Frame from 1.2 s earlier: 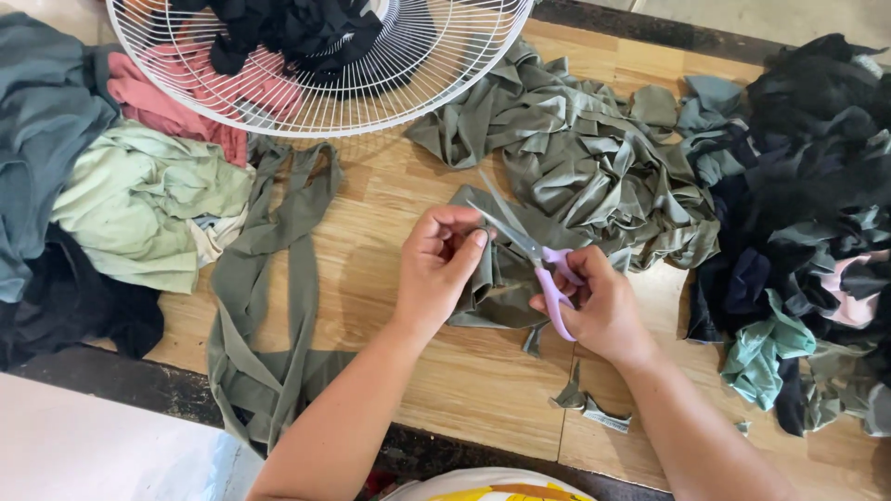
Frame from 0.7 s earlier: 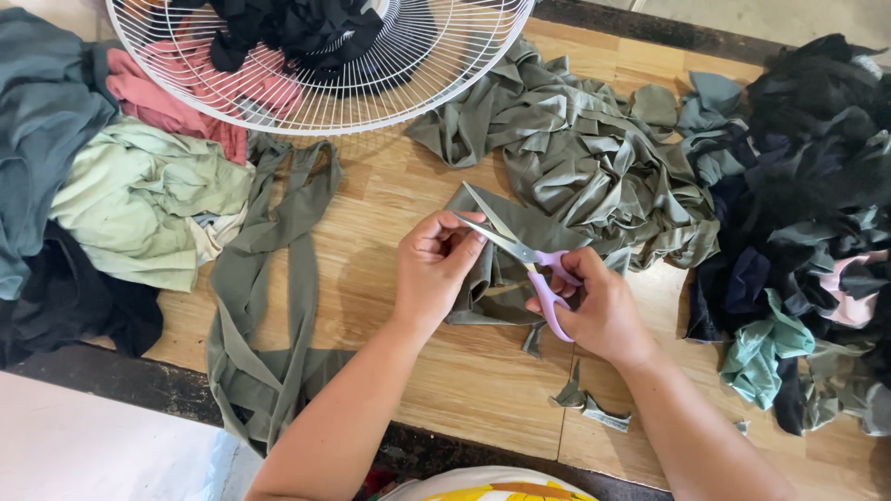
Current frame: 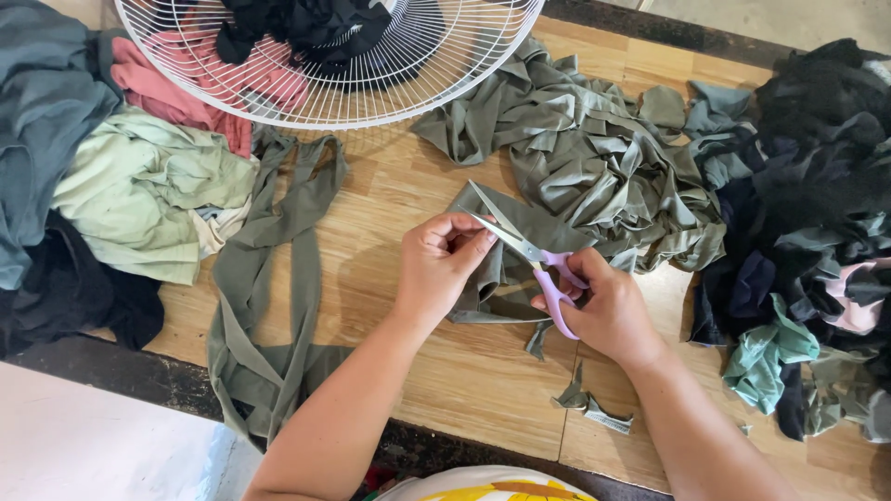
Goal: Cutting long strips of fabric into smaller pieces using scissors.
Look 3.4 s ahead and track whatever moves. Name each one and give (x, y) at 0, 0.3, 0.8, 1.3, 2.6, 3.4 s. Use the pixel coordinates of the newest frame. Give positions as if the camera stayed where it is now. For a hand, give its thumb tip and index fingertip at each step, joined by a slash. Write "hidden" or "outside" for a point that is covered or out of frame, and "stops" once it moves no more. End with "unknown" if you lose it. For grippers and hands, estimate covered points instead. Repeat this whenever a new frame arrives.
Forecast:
purple-handled scissors: (535, 256) (535, 256) (618, 235) (628, 207) (654, 207) (667, 212)
olive green fabric strip: (504, 267) (506, 265) (514, 247) (512, 254) (512, 238) (481, 232)
left hand: (492, 232)/(490, 227) (493, 234)/(491, 230) (528, 272)/(536, 256) (479, 294)/(459, 270) (455, 205)/(449, 186) (538, 270)/(537, 272)
right hand: (537, 297)/(568, 274) (537, 295)/(566, 275) (557, 287)/(573, 257) (575, 256)/(585, 242) (594, 242)/(622, 229) (622, 249)/(616, 229)

